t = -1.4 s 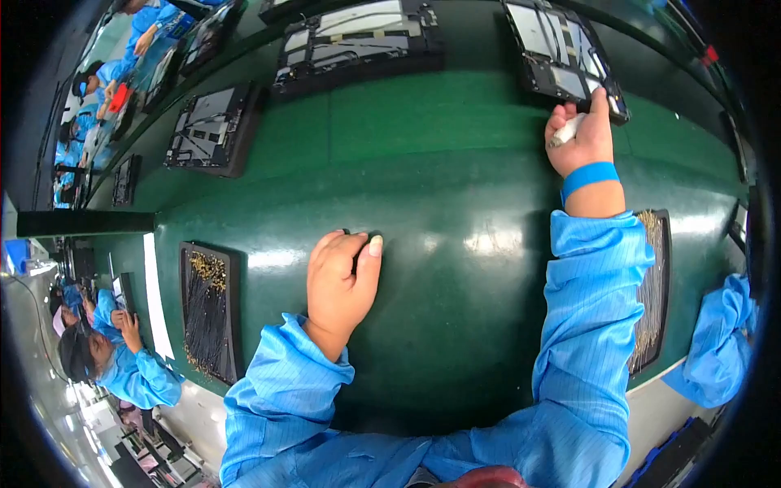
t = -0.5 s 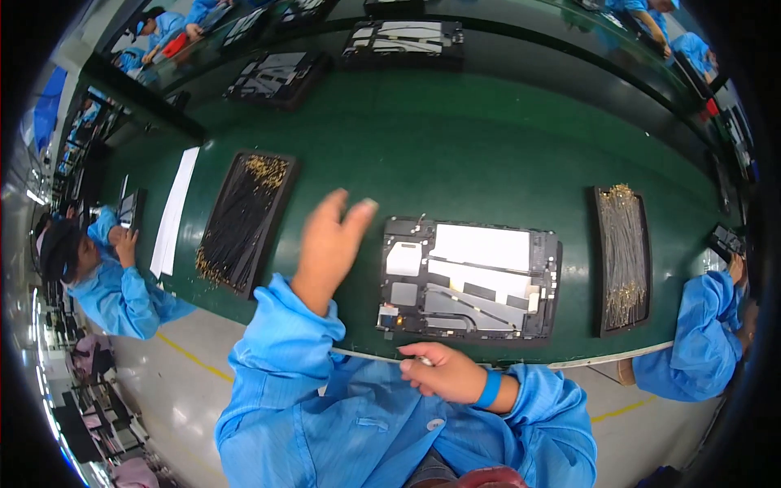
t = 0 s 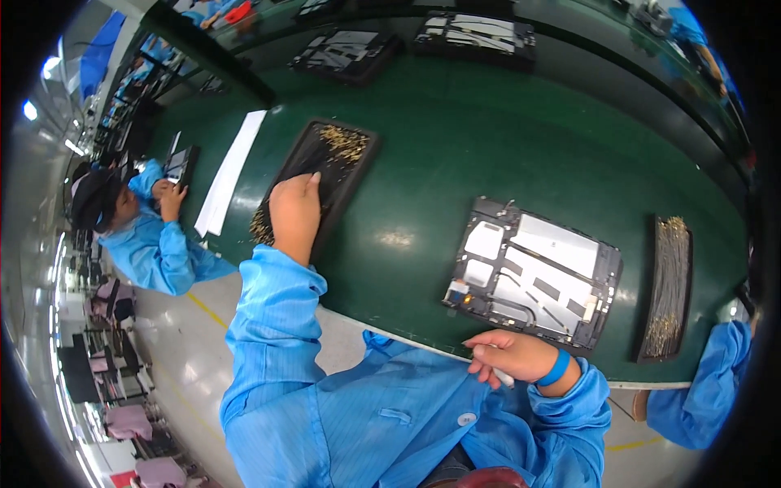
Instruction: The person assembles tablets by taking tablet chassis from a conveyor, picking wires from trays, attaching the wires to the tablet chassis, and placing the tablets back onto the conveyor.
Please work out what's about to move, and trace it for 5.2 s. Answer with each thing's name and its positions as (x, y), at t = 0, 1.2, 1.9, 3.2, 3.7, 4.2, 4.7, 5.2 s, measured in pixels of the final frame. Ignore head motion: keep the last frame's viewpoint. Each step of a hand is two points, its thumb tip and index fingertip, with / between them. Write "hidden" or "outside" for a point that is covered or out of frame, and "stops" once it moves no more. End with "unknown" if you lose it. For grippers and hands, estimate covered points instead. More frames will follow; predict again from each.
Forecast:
white tape-wrapped pressing tool: (500, 373) (521, 351) (525, 292) (512, 287) hidden hidden hidden hidden
thin black wire with gold tips: hidden (420, 291) (422, 279) (488, 278) (553, 229) stops
left hand: (317, 177)/(312, 183) (482, 304)/(493, 296) (485, 294)/(494, 283) (477, 297)/(480, 294) (447, 273)/(454, 284) (447, 273)/(454, 282) (449, 279)/(455, 283) (496, 353)/(510, 322)
right hand: (478, 351)/(466, 351) (525, 302)/(513, 299) (549, 284)/(546, 271) (506, 254)/(504, 235) (611, 258)/(607, 254) (649, 332)/(651, 331) (658, 335)/(655, 336) (640, 372)/(637, 373)

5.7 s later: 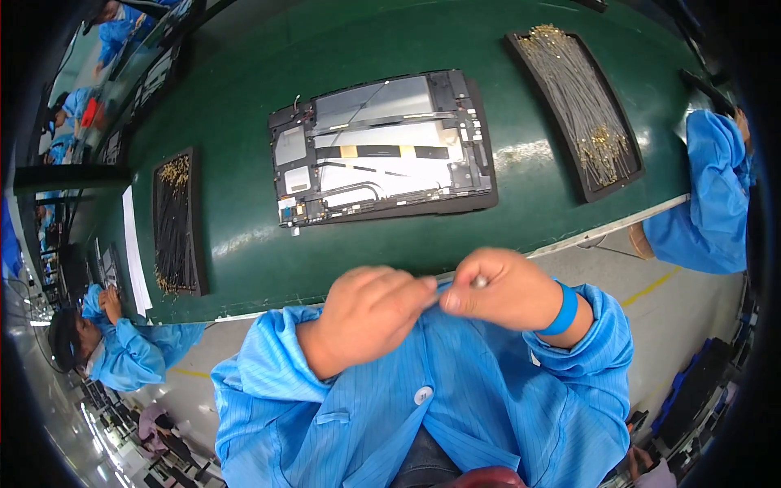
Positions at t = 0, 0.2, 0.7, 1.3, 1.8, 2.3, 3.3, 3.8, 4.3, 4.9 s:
open tablet chassis on foam pad: (381, 149) (381, 149) (381, 149) (381, 149) (381, 152) (332, 111) (197, 58) stops
open tablet chassis on foam pad: hidden hidden hidden hidden outside outside outside outside (332, 36) (387, 163)
white tape-wrapped pressing tool: (480, 282) (489, 229) (457, 185) (498, 209) (522, 224) (416, 182) (442, 36) outside (362, 190) (418, 309)
thin gray wire with gold tips: (441, 285) (424, 197) (319, 229) (315, 225) hidden hidden hidden hidden hidden hidden
left hand: (422, 304)/(429, 286) (413, 212)/(413, 198) (410, 210)/(412, 197) (402, 210)/(407, 197) (287, 210)/(292, 213) (322, 148)/(345, 149) (319, 121)/(310, 119) (337, 132)/(325, 124) (306, 98)/(337, 93) (256, 135)/(246, 137)
right hand: (441, 311)/(452, 306) (491, 159)/(474, 152) (484, 164)/(484, 143) (405, 168)/(415, 168) (506, 165)/(501, 164) (381, 116)/(386, 149) outside outside (331, 137)/(320, 174) (367, 298)/(366, 301)

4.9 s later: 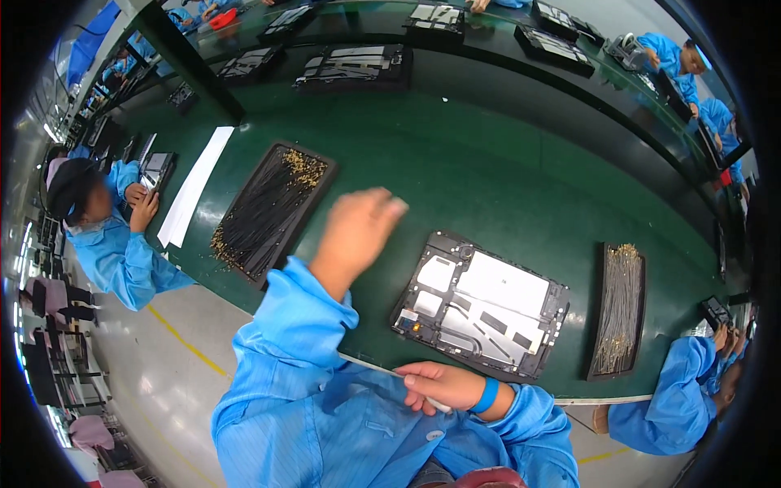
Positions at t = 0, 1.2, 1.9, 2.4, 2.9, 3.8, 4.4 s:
white tape-wrapped pressing tool: (437, 403) hidden (480, 350) (474, 338) (470, 339) (483, 324) hidden
thin black wire with gold tips: hidden (419, 322) (357, 313) (360, 312) (360, 309) (438, 325) (438, 279)
left hand: (400, 207)/(385, 195) (397, 324)/(407, 316) (436, 335)/(444, 328) (436, 337)/(444, 328) (430, 336)/(437, 330) (427, 340)/(428, 351) (394, 311)/(411, 326)
right hand: (407, 379)/(394, 376) (433, 338)/(423, 332) (506, 322)/(496, 306) (493, 333)/(503, 312) (457, 320)/(460, 318) (519, 288)/(506, 275) (540, 294)/(533, 289)

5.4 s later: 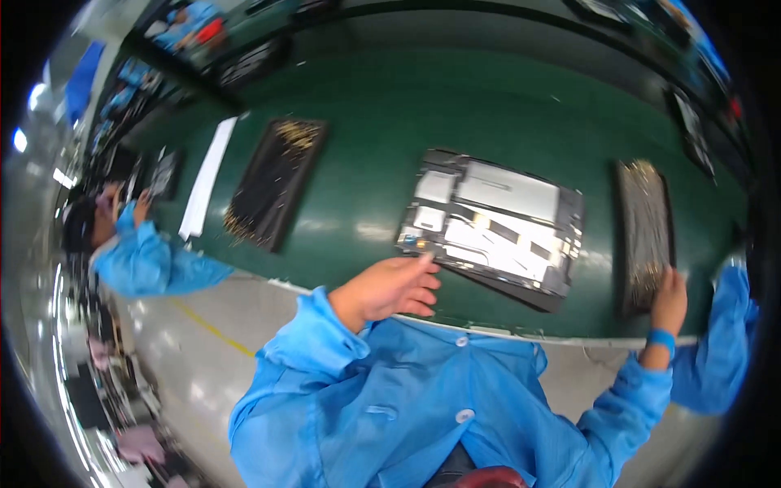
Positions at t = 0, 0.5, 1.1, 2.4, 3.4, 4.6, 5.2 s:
open tablet chassis on foam pad: (492, 227) (492, 227) (492, 227) (492, 227) (487, 218) (350, 52) (350, 52)
white tape-wrapped pressing tool: hidden hidden (547, 320) (532, 277) (545, 323) (480, 292) (493, 283)
thin gray wire with gold tips: hidden hidden (407, 219) (442, 211) hidden hidden hidden
left hand: (421, 256)/(434, 274) (496, 321)/(504, 282) (492, 282)/(498, 274) (497, 282)/(502, 272) (406, 220)/(402, 216) (414, 86)/(414, 93) (415, 270)/(408, 255)
right hand: (663, 263)/(663, 266) (614, 287)/(602, 287) (557, 273)/(538, 272) (542, 267)/(545, 256) (566, 282)/(557, 279) (475, 249)/(464, 249) (492, 242)/(488, 231)

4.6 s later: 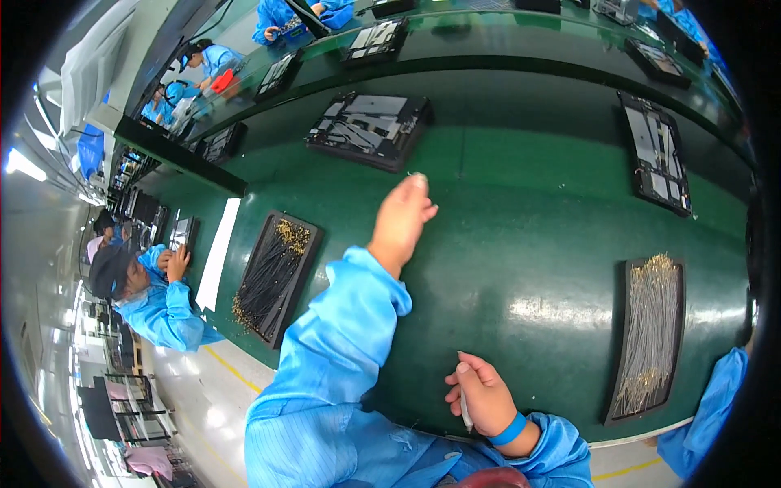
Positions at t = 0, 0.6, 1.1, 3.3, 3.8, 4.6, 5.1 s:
white tape-wrapped pressing tool: (465, 403) (479, 395) (481, 395) hidden (484, 402) (486, 404) (542, 285)
left hand: (421, 183)/(425, 184) (406, 376)/(401, 362) (383, 400)/(379, 389) (391, 404)/(384, 392) (392, 403)/(386, 392) (393, 404)/(387, 393) (390, 339)/(377, 320)
right hand: (465, 366)/(459, 357) (481, 363)/(486, 342) (489, 364)/(489, 344) unknown

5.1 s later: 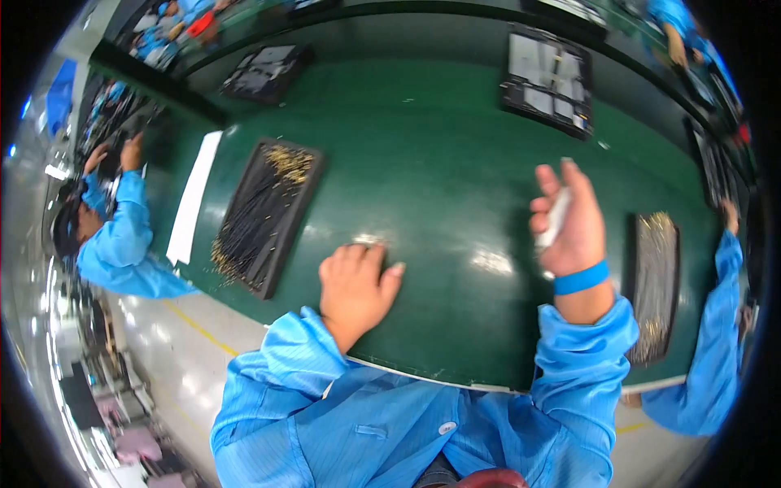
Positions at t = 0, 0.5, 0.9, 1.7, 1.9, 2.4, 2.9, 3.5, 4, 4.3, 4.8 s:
open tablet chassis on foam pad: (548, 79) (539, 75) (494, 81) (480, 266) stops
white tape-wrapped pressing tool: (554, 220) (576, 130) (520, 170) (442, 385) (442, 380) (435, 368) (418, 357) (450, 354) (480, 349) (480, 312) (463, 307)
thin black wire with gold tips: hidden hidden hidden hidden hidden hidden (322, 239) (423, 331) (346, 305) stops
left hand: (396, 273)/(383, 252) (412, 274)/(392, 245) (414, 269)/(392, 240) (371, 213)/(353, 204) (277, 193)/(271, 194) (272, 196)/(271, 201) (304, 248)/(301, 239) (403, 339)/(416, 328) (427, 317)/(437, 306) (428, 308)/(435, 300) (424, 312)/(433, 300)
right hand: (574, 168)/(559, 167) (583, 107)/(569, 112) (532, 119)/(519, 135) (418, 361)/(409, 354) (422, 349)/(409, 347) (413, 338)/(404, 337) (394, 309)/(389, 318) (432, 341)/(425, 334) (494, 299)/(482, 288) (512, 291)/(515, 263) (481, 302)/(489, 282)

